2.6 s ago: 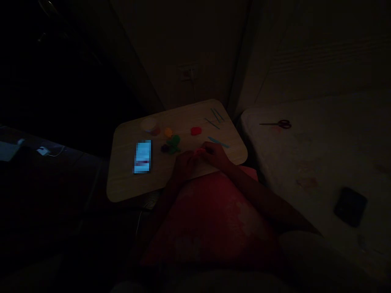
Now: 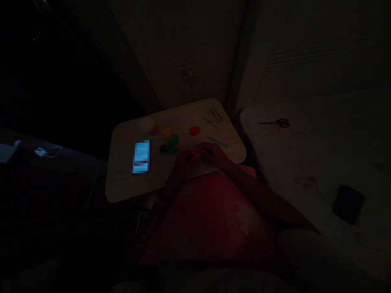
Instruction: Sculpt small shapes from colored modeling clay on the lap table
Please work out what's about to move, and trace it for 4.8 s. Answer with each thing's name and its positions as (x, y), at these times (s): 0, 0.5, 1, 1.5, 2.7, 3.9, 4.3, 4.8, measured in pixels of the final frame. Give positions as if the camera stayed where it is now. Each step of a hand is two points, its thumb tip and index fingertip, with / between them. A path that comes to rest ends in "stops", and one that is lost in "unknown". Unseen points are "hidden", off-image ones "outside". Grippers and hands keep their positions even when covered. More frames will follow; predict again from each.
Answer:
left hand: (200, 155)/(200, 156) (199, 154)/(197, 160) (197, 153)/(198, 160) (199, 153)/(200, 160) (198, 155)/(198, 157) (201, 157)/(194, 161) (196, 152)/(193, 158) (196, 152)/(197, 154)
right hand: (197, 151)/(195, 153) (196, 156)/(197, 154) (196, 153)/(199, 153) (197, 153)/(198, 152) (200, 148)/(198, 155) (197, 154)/(201, 157) (197, 150)/(201, 154) (196, 157)/(201, 158)

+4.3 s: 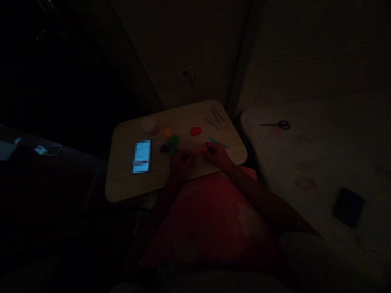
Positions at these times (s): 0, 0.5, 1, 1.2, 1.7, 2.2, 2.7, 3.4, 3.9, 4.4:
left hand: (196, 152)/(194, 158) (197, 153)/(197, 155) (195, 153)/(195, 155) (197, 154)/(196, 155) (200, 156)/(198, 154) (198, 152)/(194, 159) (201, 153)/(197, 161) (201, 157)/(202, 159) (198, 153)/(196, 163) (196, 153)/(195, 165)
right hand: (198, 150)/(201, 154) (196, 158)/(201, 159) (196, 157)/(197, 154) (198, 152)/(199, 156) (199, 150)/(198, 155) (196, 155)/(194, 152) (196, 155)/(197, 155) (198, 152)/(199, 161) (198, 154)/(193, 149) (198, 153)/(198, 159)

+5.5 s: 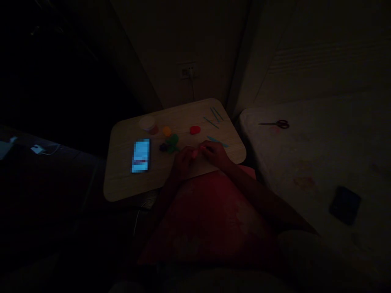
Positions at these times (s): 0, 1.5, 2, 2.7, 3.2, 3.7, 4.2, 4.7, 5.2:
left hand: (194, 150)/(196, 157) (197, 153)/(197, 150) (199, 155)/(195, 153) (203, 159)/(198, 152) (197, 152)/(197, 150) (197, 152)/(196, 150) (197, 152)/(197, 150) (199, 153)/(196, 154) (202, 156)/(199, 153)
right hand: (199, 148)/(198, 152) (197, 151)/(195, 151) (194, 156)/(196, 156) (198, 150)/(200, 159) (196, 151)/(196, 158) stops

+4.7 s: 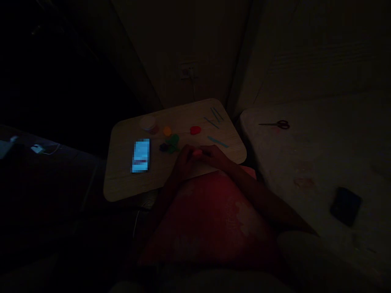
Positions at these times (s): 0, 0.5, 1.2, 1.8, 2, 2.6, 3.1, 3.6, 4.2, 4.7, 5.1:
left hand: (200, 154)/(196, 154) (202, 156)/(200, 153) (199, 153)/(197, 154) (198, 153)/(200, 156) (198, 153)/(200, 154) (195, 151)/(194, 149) (197, 153)/(195, 152) (195, 152)/(194, 161) (192, 150)/(192, 148) (196, 153)/(196, 152) (196, 154)/(196, 160)
right hand: (195, 156)/(197, 158) (196, 154)/(196, 158) (196, 153)/(197, 154) (196, 153)/(198, 159) (198, 151)/(201, 157) (197, 153)/(194, 151) (195, 155)/(196, 156) (197, 154)/(201, 162) (200, 148)/(197, 147) (199, 153)/(195, 153) (199, 153)/(197, 157)

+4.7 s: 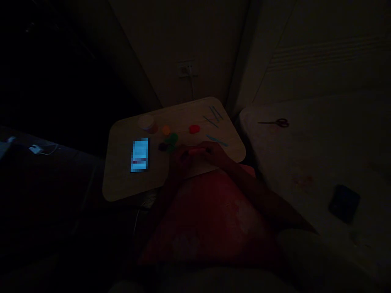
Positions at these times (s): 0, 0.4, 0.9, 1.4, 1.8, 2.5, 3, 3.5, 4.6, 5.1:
left hand: (195, 153)/(195, 151) (195, 153)/(195, 159) (187, 147)/(194, 152) (195, 151)/(195, 149) (197, 153)/(199, 156) (192, 149)/(195, 149) (197, 153)/(193, 147) (194, 150)/(193, 153) (190, 148)/(190, 147) (198, 152)/(198, 152)
right hand: (198, 152)/(194, 152) (198, 152)/(197, 156) (199, 147)/(199, 154) (195, 151)/(195, 151) (197, 152)/(198, 157) (201, 144)/(202, 143) (195, 155)/(196, 149) (196, 154)/(193, 153) (195, 155)/(196, 152) (193, 156)/(193, 148)

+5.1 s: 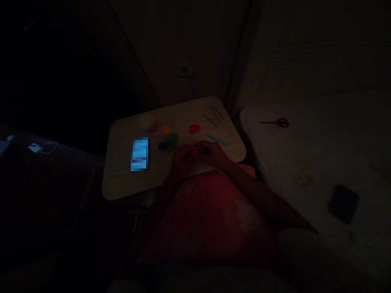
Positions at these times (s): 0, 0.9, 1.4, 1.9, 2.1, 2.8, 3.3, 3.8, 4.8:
left hand: (198, 152)/(198, 152) (194, 148)/(194, 152) (196, 152)/(194, 162) (197, 149)/(195, 150) (196, 149)/(196, 156) (197, 151)/(199, 157) (197, 151)/(199, 158) (203, 157)/(198, 162) (196, 151)/(198, 157)
right hand: (194, 156)/(193, 148) (198, 151)/(192, 147) (194, 159)/(193, 154) (197, 149)/(197, 148) (195, 151)/(198, 152) (195, 152)/(198, 157) (196, 151)/(201, 157) (197, 152)/(202, 154) (196, 156)/(199, 156)

